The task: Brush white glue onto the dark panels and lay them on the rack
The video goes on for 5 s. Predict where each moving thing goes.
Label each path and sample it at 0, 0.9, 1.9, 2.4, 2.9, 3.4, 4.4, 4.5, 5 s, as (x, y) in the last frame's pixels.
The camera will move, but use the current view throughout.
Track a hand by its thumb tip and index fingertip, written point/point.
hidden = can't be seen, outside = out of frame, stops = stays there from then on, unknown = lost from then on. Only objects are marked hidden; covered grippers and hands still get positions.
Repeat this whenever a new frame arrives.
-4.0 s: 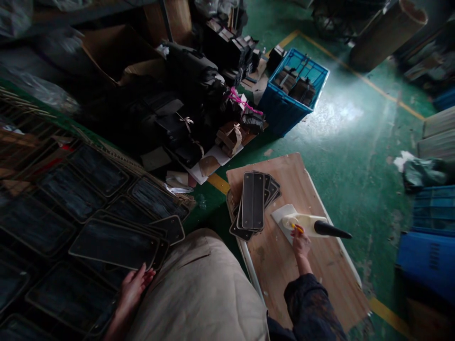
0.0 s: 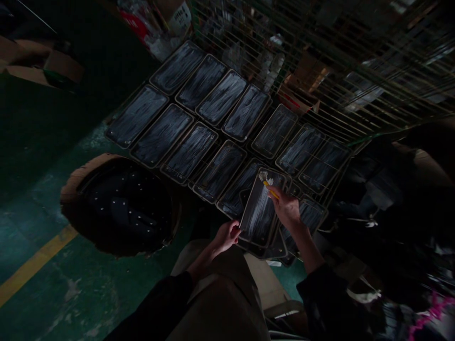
yellow-handled glue brush: (272, 189) (280, 221) (294, 188) (297, 211) (269, 241) (271, 248) (263, 217) (263, 214) (258, 197)
dark rounded rectangular panel: (261, 207) (263, 205) (261, 207) (261, 206) (262, 205) (263, 206) (229, 180) (212, 164) (192, 156)
right hand: (270, 194)/(268, 188) (281, 228)/(277, 220) (292, 192)/(288, 186) (301, 216)/(295, 209) (274, 250)/(268, 240) (278, 254)/(273, 247) unknown

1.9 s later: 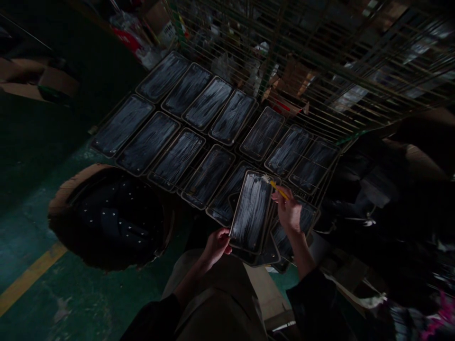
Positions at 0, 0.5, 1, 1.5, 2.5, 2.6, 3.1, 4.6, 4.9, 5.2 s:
yellow-handled glue brush: (279, 189) (282, 213) (256, 247) (257, 254) (247, 222) (246, 218) (240, 200) (179, 161) (146, 189) (162, 173)
dark rounded rectangular panel: (251, 211) (251, 210) (252, 209) (252, 209) (212, 184) (195, 168) (177, 161) (176, 157) stops
left hand: (233, 237)/(233, 235) (234, 238)/(232, 235) (234, 238)/(233, 236) (235, 240)/(233, 238) (182, 197)/(194, 190) (163, 184)/(174, 178) (144, 175)/(146, 178) (137, 169)/(141, 176) stops
right hand: (278, 194)/(274, 188) (286, 219)/(281, 211) (260, 256)/(255, 245) (264, 261)/(259, 253) unknown

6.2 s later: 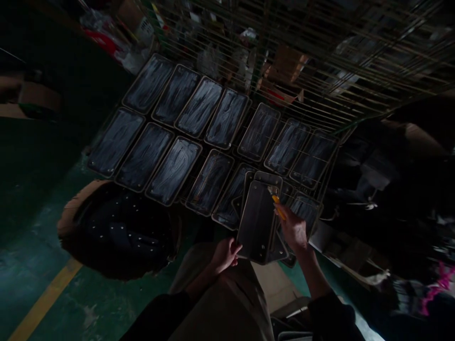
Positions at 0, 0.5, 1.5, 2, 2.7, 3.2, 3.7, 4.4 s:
yellow-handled glue brush: (278, 206) (266, 277) (256, 255) (265, 212) (253, 250) (259, 242) (266, 190) (289, 204)
right hand: (281, 214)/(274, 206) (271, 288)/(262, 276) (261, 267)/(253, 259) (272, 215)/(266, 212) (256, 259)/(248, 253) (265, 241)/(260, 239) (273, 188)/(268, 186) (295, 208)/(290, 203)

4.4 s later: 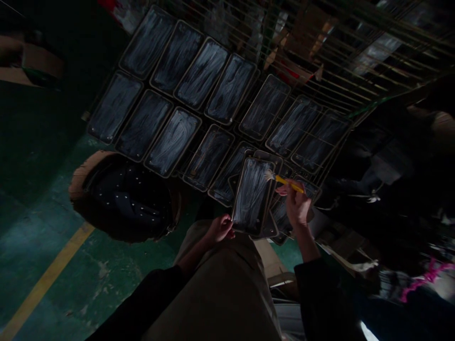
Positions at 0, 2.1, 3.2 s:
yellow-handled glue brush: (285, 182) (393, 325) (359, 261)
dark rounded rectangular panel: (253, 196) (333, 265) (318, 264)
left hand: (236, 222)/(232, 224) (277, 267)/(287, 268) (277, 324)/(290, 308)
right hand: (290, 185)/(286, 181) (355, 305)/(352, 286) (314, 265)/(322, 255)

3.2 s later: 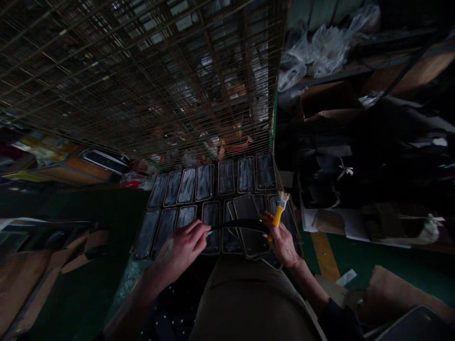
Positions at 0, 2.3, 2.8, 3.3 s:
yellow-handled glue brush: (278, 215) hidden outside outside
dark rounded rectangular panel: (239, 224) hidden (223, 179) (223, 179)

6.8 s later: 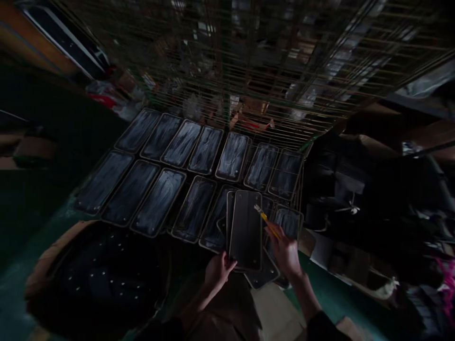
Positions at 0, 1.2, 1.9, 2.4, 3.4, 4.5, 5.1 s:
yellow-handled glue brush: (268, 223) (259, 228) (252, 205) (249, 269) (243, 275) (262, 252) (260, 217)
right hand: (270, 232)/(266, 223) (264, 237)/(257, 229) (253, 211)/(250, 206) (253, 272)/(248, 266) (246, 279)/(240, 271) (264, 260)/(261, 253) (262, 225)/(259, 219)

